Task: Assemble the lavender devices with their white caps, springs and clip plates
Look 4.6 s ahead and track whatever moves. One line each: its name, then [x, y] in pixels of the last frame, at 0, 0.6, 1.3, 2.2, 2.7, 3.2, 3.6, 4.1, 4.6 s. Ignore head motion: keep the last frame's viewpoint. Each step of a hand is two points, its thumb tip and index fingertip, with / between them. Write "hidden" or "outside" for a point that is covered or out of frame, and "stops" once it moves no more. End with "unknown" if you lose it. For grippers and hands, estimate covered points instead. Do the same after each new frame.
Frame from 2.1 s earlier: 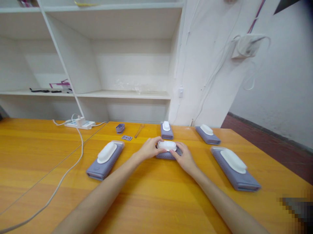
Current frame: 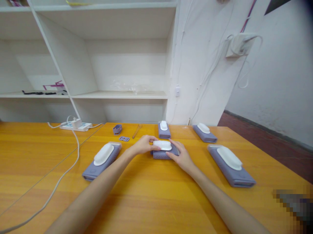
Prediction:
long metal spring: [137, 132] [137, 132] [137, 132] [137, 132] [137, 132] [137, 132] [137, 132] [139, 128] [144, 124]
left hand: [161, 149]/[161, 143] [161, 151]/[159, 142] [162, 158]/[157, 143] [161, 157]/[157, 147] [157, 147]/[156, 144] [132, 129]/[128, 128] [123, 129]/[119, 128] [136, 136]/[137, 135] [143, 125]/[143, 124]

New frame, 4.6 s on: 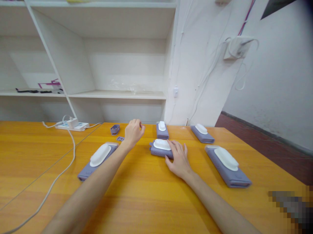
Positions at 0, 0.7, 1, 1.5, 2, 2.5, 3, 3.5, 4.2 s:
long metal spring: [142, 125] [166, 132] [171, 145] [177, 149] [177, 150] [174, 156] [180, 149] stops
lavender clip plate: [121, 139] [121, 139] [121, 139] [120, 139] [129, 140] [141, 142] [155, 145] [163, 155] [164, 155]
left hand: [141, 125]/[141, 124] [168, 135]/[171, 133] [174, 145]/[173, 143] [139, 138]/[132, 137] [137, 142]/[136, 140] [134, 140]/[138, 137] [156, 147]/[157, 143] [164, 151]/[164, 148] [165, 152]/[165, 147]
right hand: [168, 156]/[168, 141] [166, 158]/[164, 148] [164, 158]/[163, 156] [165, 152]/[165, 150] [165, 152]/[166, 150] [163, 156]/[161, 149] [167, 149]/[166, 150] stops

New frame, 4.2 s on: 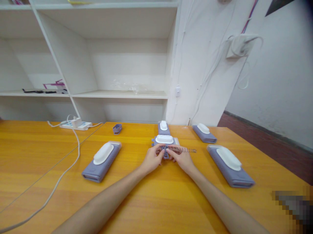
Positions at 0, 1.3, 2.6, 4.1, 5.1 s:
long metal spring: [181, 150] [176, 152] [180, 149] [176, 145] [163, 137]
right hand: [168, 150]/[167, 147] [166, 153]/[166, 148] [166, 152]/[167, 149] [165, 154]/[166, 152] [167, 152]/[168, 154]

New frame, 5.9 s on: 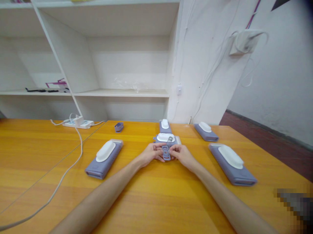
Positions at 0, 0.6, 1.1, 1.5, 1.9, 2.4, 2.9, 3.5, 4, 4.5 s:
long metal spring: [169, 142] [171, 142] [169, 141] [167, 135] [171, 136] [172, 139] [161, 136] [166, 137] [165, 148] [164, 136]
left hand: [167, 152]/[167, 144] [166, 153]/[166, 143] [166, 152]/[167, 143] [166, 152]/[167, 144] [165, 148]/[164, 142] [165, 147]/[165, 145] [163, 144]/[160, 144] [161, 145]/[160, 143] [161, 144]/[160, 143] [136, 122]/[133, 121]
right hand: [169, 151]/[170, 153] [169, 151]/[170, 154] [169, 151]/[172, 156] [170, 151]/[172, 154] [170, 148]/[169, 150] [170, 150]/[166, 149] [166, 155]/[165, 148] [165, 154]/[163, 152] [165, 155]/[163, 149] [167, 151]/[166, 150]

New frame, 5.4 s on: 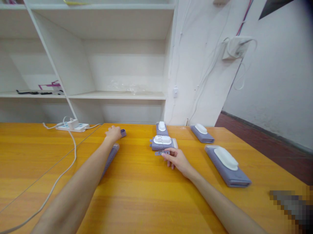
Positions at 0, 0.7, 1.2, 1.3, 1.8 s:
long metal spring: [161, 139] [158, 142] [161, 143] [163, 142] [180, 150]
lavender clip plate: [162, 153] [171, 151] [174, 149] [176, 148] [193, 150]
lavender hollow end cap: [122, 133] [136, 126] [142, 151] [145, 151] [160, 161]
left hand: [123, 133]/[120, 132] [136, 123]/[137, 122] [152, 144]/[149, 146] [154, 142]/[151, 146] [167, 160]/[163, 154]
right hand: [163, 154]/[163, 153] [173, 145]/[170, 148] [177, 143]/[173, 146] [179, 142]/[173, 144] [171, 147]/[168, 147]

